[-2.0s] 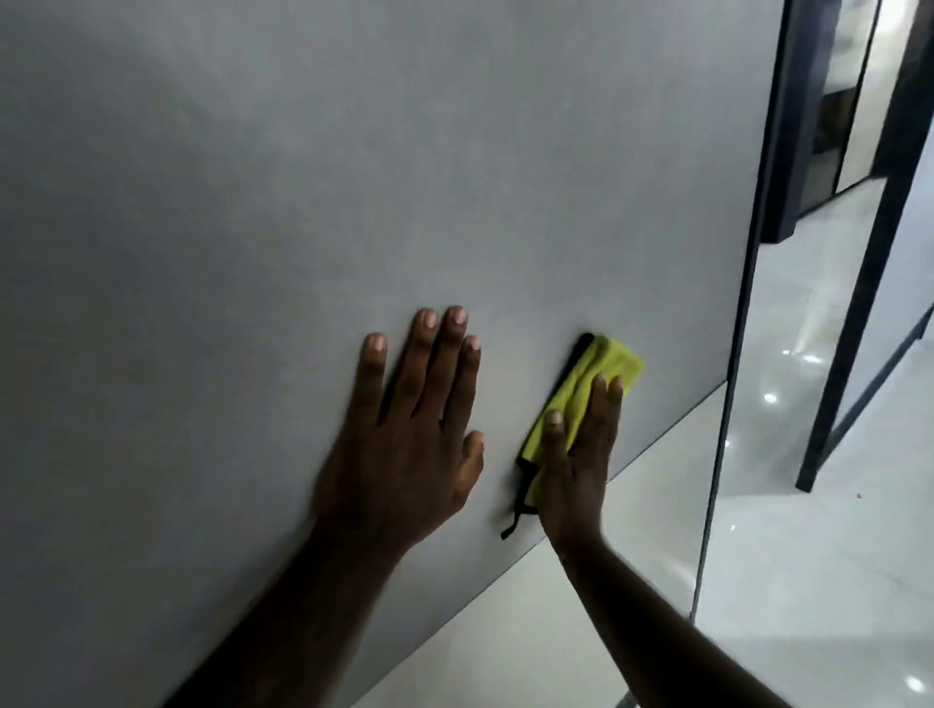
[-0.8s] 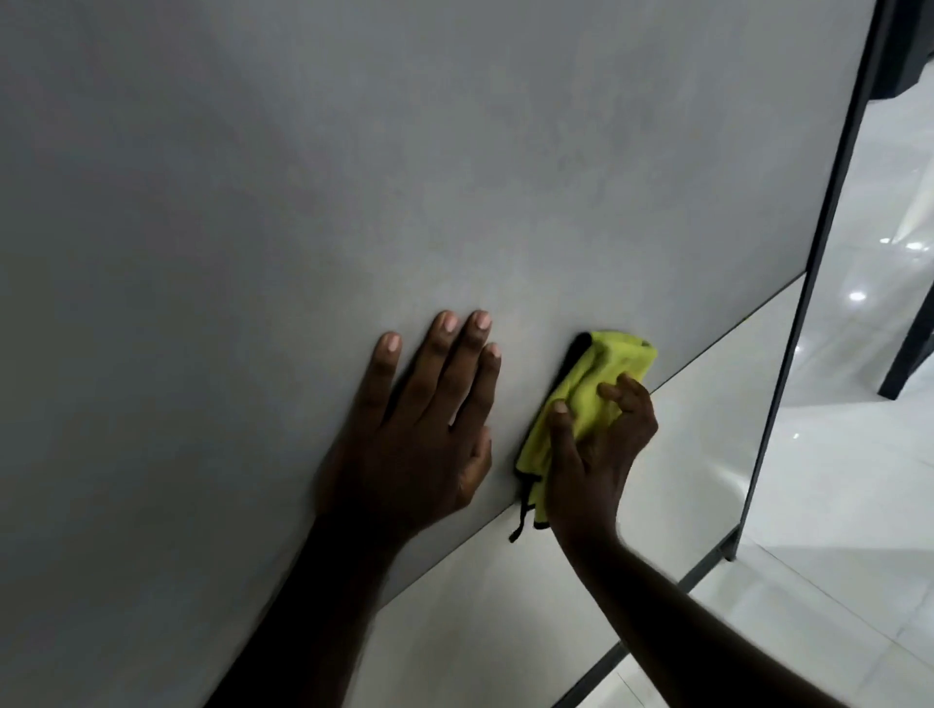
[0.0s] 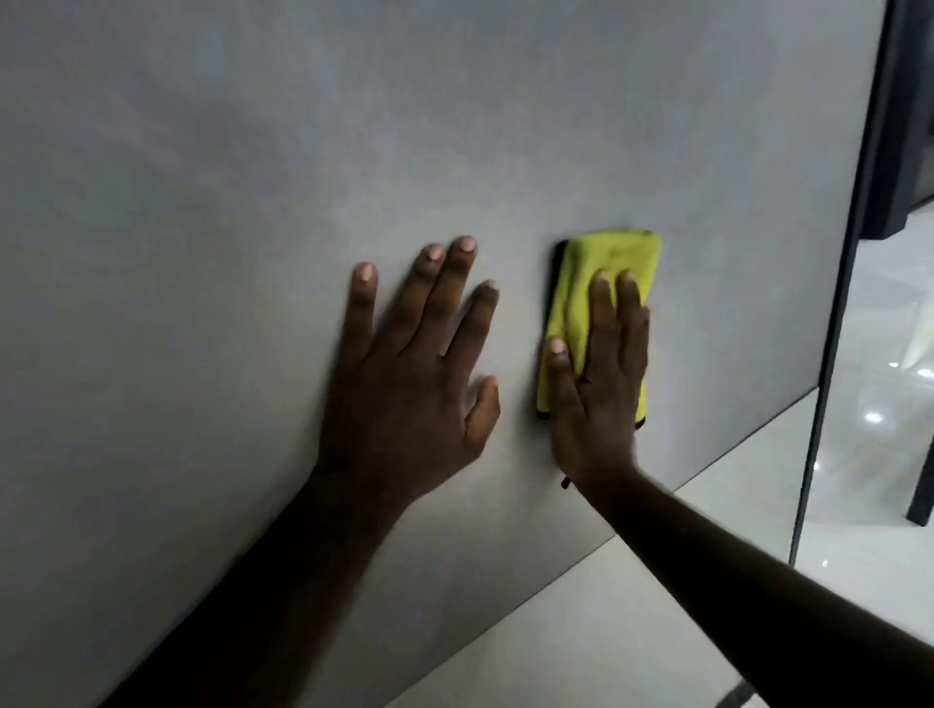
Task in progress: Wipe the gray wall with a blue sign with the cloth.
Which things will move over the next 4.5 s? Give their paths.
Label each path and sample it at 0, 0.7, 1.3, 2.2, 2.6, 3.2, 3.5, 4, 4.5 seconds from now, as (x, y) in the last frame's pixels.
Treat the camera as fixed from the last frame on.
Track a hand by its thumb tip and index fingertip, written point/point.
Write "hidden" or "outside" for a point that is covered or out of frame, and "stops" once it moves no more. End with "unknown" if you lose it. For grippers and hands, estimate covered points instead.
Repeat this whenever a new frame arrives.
yellow-green cloth with black trim: (598, 324) outside outside outside (584, 65) (574, 496) (575, 567) (553, 565) (545, 470)
left hand: (477, 371)/(473, 274) outside outside outside (355, 122)/outside (461, 399)/(441, 284) (486, 491)/(496, 402) (486, 490)/(494, 404) (389, 448)/(397, 357)
right hand: (568, 335)/(607, 283) outside outside outside (544, 48)/outside (553, 486)/(603, 451) (563, 549)/(611, 527) (547, 538)/(602, 514) (504, 440)/(554, 388)

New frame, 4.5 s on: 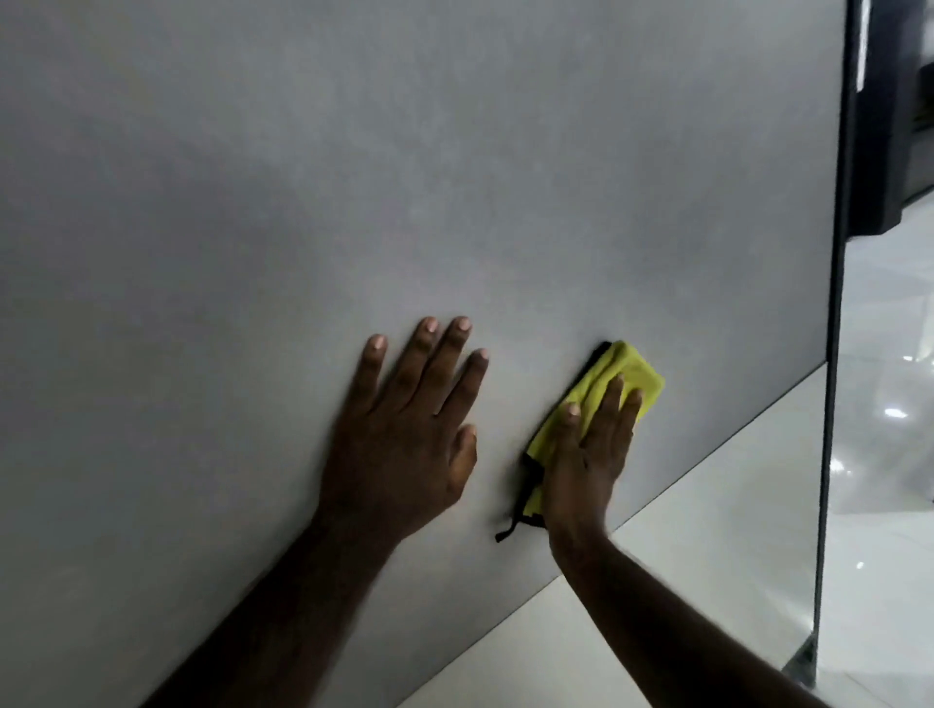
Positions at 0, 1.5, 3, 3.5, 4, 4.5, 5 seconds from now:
yellow-green cloth with black trim: (590, 423) outside (451, 340) (530, 538) (560, 525) (451, 286) outside
left hand: (456, 410)/(462, 330) (122, 100)/outside (274, 291)/(158, 182) (418, 489)/(422, 404) (420, 492)/(427, 411) (276, 358)/(224, 243) outside
right hand: (552, 400)/(591, 354) outside (447, 375)/(453, 312) (510, 574)/(532, 519) (516, 532)/(544, 478) (411, 314)/(417, 243) outside

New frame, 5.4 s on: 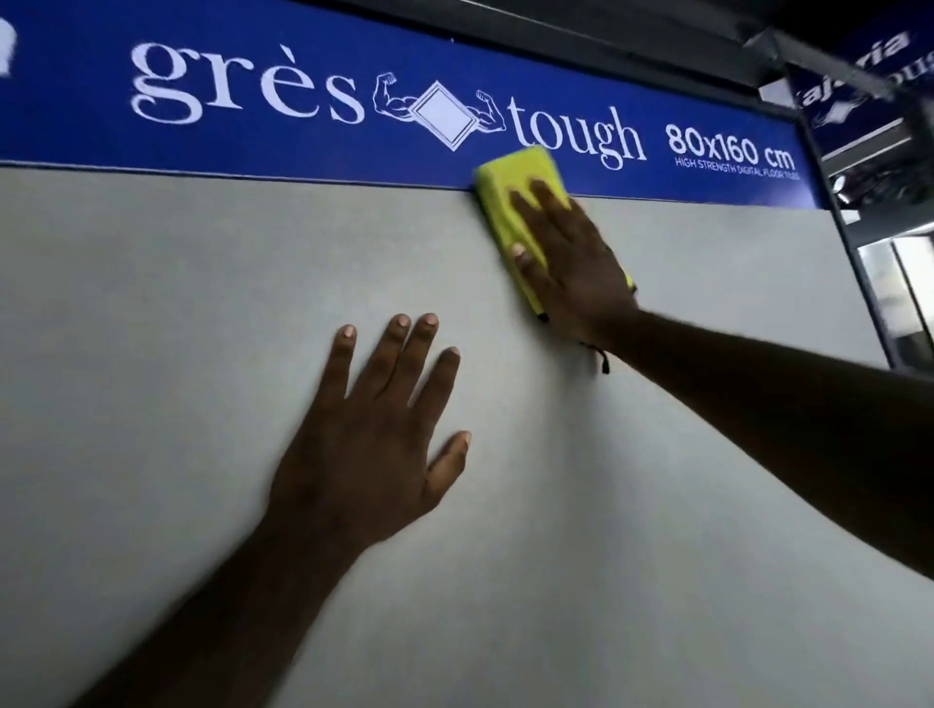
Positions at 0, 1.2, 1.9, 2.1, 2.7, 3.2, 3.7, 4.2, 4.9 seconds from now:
yellow-green cloth with black trim: (540, 234) outside outside (629, 630) (543, 352) (437, 247) (438, 544) outside outside
left hand: (452, 423)/(436, 340) outside outside outside/(398, 605) (306, 509)/(312, 406) (303, 510)/(306, 408) (260, 682)/(259, 545) outside outside
right hand: (513, 248)/(510, 195) outside outside (602, 611)/(636, 554) (508, 336)/(529, 281) (429, 255)/(435, 203) (430, 589)/(422, 515) outside outside

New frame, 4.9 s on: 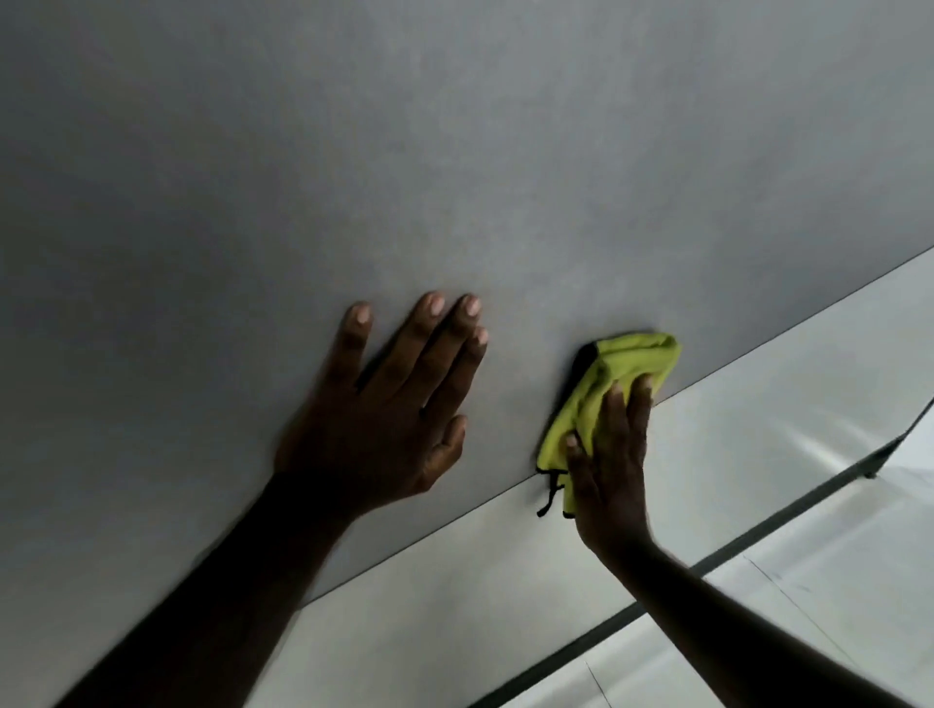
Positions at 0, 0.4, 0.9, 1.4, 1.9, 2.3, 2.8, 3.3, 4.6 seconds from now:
yellow-green cloth with black trim: (604, 412) (605, 318) outside hidden hidden (399, 107) (509, 492) (518, 479) hidden
left hand: (452, 397)/(459, 314) (365, 349)/(339, 234) (40, 82)/outside outside outside (161, 293)/outside (363, 490)/(362, 421) (367, 488)/(368, 420) unknown
right hand: (581, 427)/(629, 375) (571, 330)/(639, 271) outside unknown

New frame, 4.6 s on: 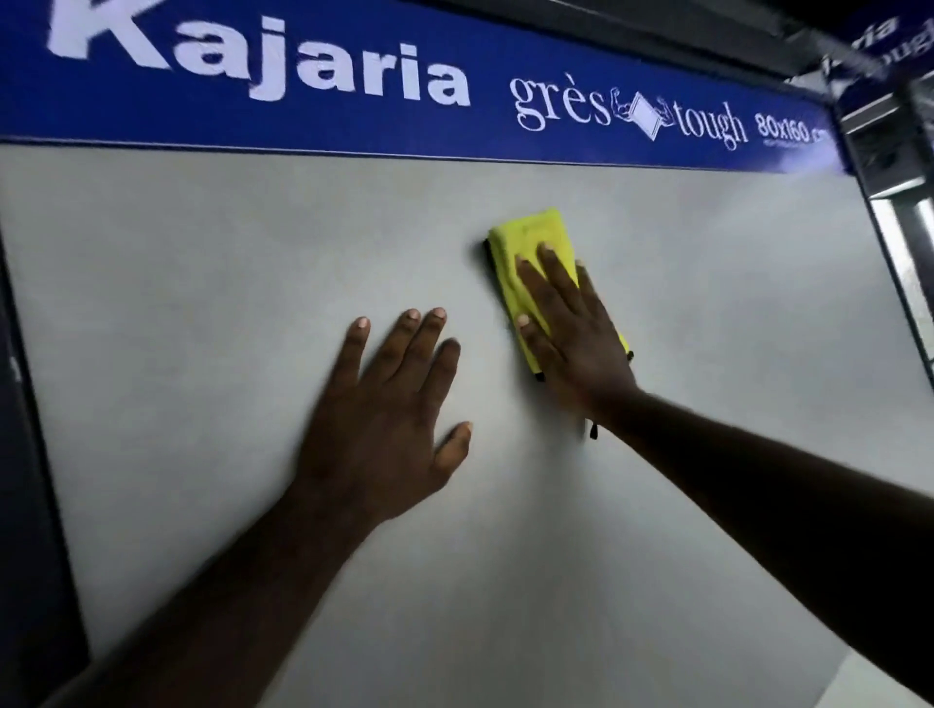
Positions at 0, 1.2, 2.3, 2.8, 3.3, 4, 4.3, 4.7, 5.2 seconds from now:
yellow-green cloth with black trim: (549, 292) (643, 579) outside (602, 446) (508, 316) (465, 331) (508, 409) (501, 545) (631, 698)
left hand: (457, 416)/(437, 335) (518, 598)/(499, 507) outside (440, 596)/(438, 504) (269, 491)/(271, 388) (258, 494)/(256, 396) (285, 547)/(257, 429) (346, 619)/(294, 490) outside
right hand: (527, 313)/(528, 260) (616, 609)/(632, 552) outside/(681, 695) (571, 455)/(581, 404) (510, 316)/(514, 263) (427, 345)/(448, 287) (458, 439)/(472, 376) (510, 581)/(506, 517) outside/(627, 648)

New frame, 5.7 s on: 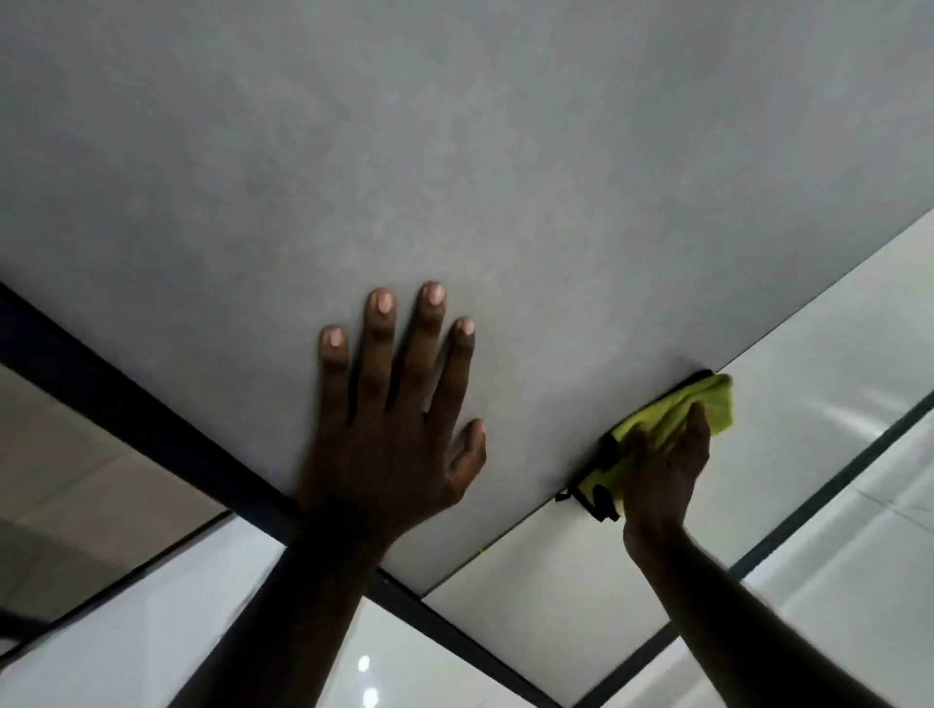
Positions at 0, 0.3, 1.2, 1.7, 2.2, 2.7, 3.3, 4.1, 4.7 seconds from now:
yellow-green cloth with black trim: (652, 438) (616, 446) outside outside hidden outside (445, 316) (556, 475) (490, 525)
left hand: (462, 406)/(438, 316) (454, 420)/(453, 331) (121, 254)/outside outside outside outside (227, 417)/(162, 307) (357, 497)/(345, 436) (341, 513)/(321, 450)
right hand: (623, 419)/(674, 378) (599, 443)/(641, 394) (377, 71)/outside unknown

